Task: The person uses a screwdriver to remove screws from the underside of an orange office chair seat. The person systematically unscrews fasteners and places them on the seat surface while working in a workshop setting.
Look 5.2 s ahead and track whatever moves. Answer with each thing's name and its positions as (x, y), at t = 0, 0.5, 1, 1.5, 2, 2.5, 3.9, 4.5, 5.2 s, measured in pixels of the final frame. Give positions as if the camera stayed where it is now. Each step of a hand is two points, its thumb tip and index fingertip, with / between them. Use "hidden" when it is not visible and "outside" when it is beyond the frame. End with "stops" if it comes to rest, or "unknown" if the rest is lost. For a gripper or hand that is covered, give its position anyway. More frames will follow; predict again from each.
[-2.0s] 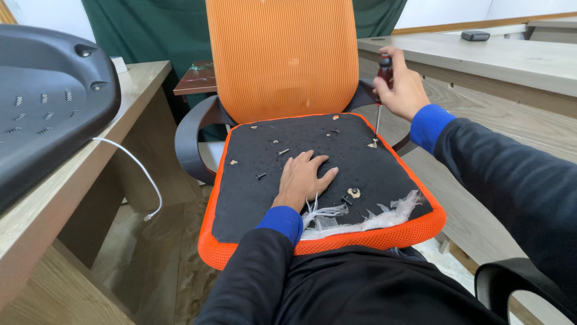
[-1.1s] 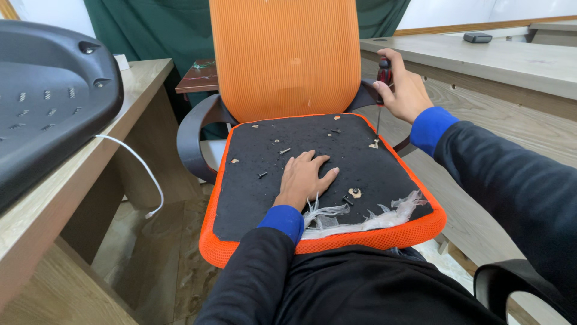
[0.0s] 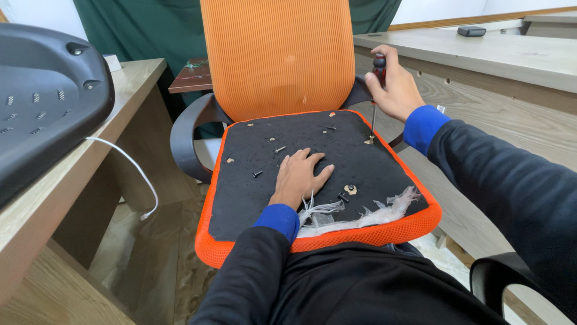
screwdriver with red and black handle: (377, 87) (372, 86) (388, 86) (383, 88) (379, 85) (375, 86) (384, 85) stops
right hand: (368, 76)/(376, 51) (366, 80)/(368, 47) (390, 77)/(398, 45) (382, 79)/(388, 45) (374, 80)/(381, 49) (368, 79)/(374, 54) (379, 81)/(391, 43) (369, 85)/(374, 51) (375, 79)/(381, 45)

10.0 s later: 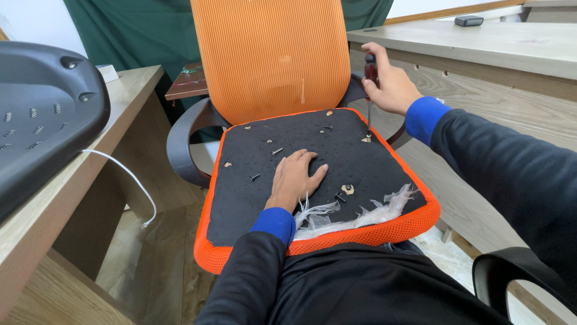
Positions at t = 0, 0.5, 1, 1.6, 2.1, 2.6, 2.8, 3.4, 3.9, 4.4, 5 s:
right hand: (362, 81)/(365, 44) (363, 86)/(365, 47) (365, 90)/(370, 51) (367, 89)/(380, 49) (369, 81)/(381, 43) (367, 90)/(372, 49) (365, 91)/(374, 52) (363, 87)/(368, 47) (364, 92)/(368, 50) (369, 92)/(379, 51) (374, 90)/(382, 52)

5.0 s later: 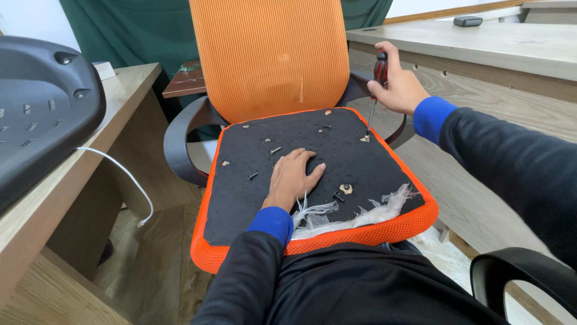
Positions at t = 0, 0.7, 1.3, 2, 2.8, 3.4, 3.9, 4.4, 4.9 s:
screwdriver with red and black handle: (377, 85) (372, 85) (370, 84) (374, 85) (367, 85) (365, 86) (372, 86) (380, 87) (379, 86)
right hand: (373, 87)/(381, 49) (365, 89)/(371, 46) (361, 88)/(371, 49) (371, 90)/(375, 50) (358, 89)/(361, 47) (360, 92)/(365, 51) (365, 90)/(376, 51) (374, 85)/(388, 47) (371, 86)/(387, 45)

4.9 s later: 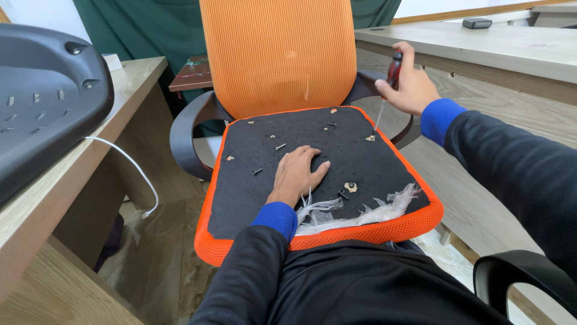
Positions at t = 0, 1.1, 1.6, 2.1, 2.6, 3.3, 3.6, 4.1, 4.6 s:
screwdriver with red and black handle: (389, 86) (382, 84) (380, 85) (379, 85) (388, 86) (382, 85) (376, 83) stops
right hand: (381, 85)/(399, 44) (377, 83)/(385, 44) (375, 88)/(385, 51) (371, 88)/(381, 50) (381, 80)/(396, 42) (377, 87)/(387, 49) (372, 86)/(377, 49) (377, 83)/(387, 47) (370, 88)/(378, 45)

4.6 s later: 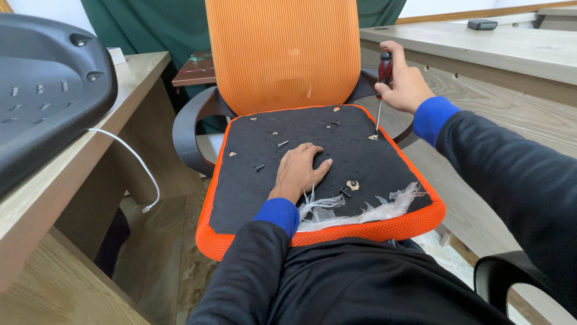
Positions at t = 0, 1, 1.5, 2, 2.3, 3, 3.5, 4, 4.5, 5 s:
screwdriver with red and black handle: (382, 84) (392, 84) (392, 85) (381, 84) (383, 84) (385, 84) (387, 85) (379, 87) (383, 85) (369, 86)
right hand: (375, 87)/(384, 44) (387, 83)/(404, 42) (390, 87)/(403, 43) (376, 86)/(384, 47) (375, 81)/(387, 41) (378, 88)/(393, 44) (381, 89)/(396, 45) (373, 91)/(383, 51) (376, 92)/(390, 50) (364, 87)/(367, 51)

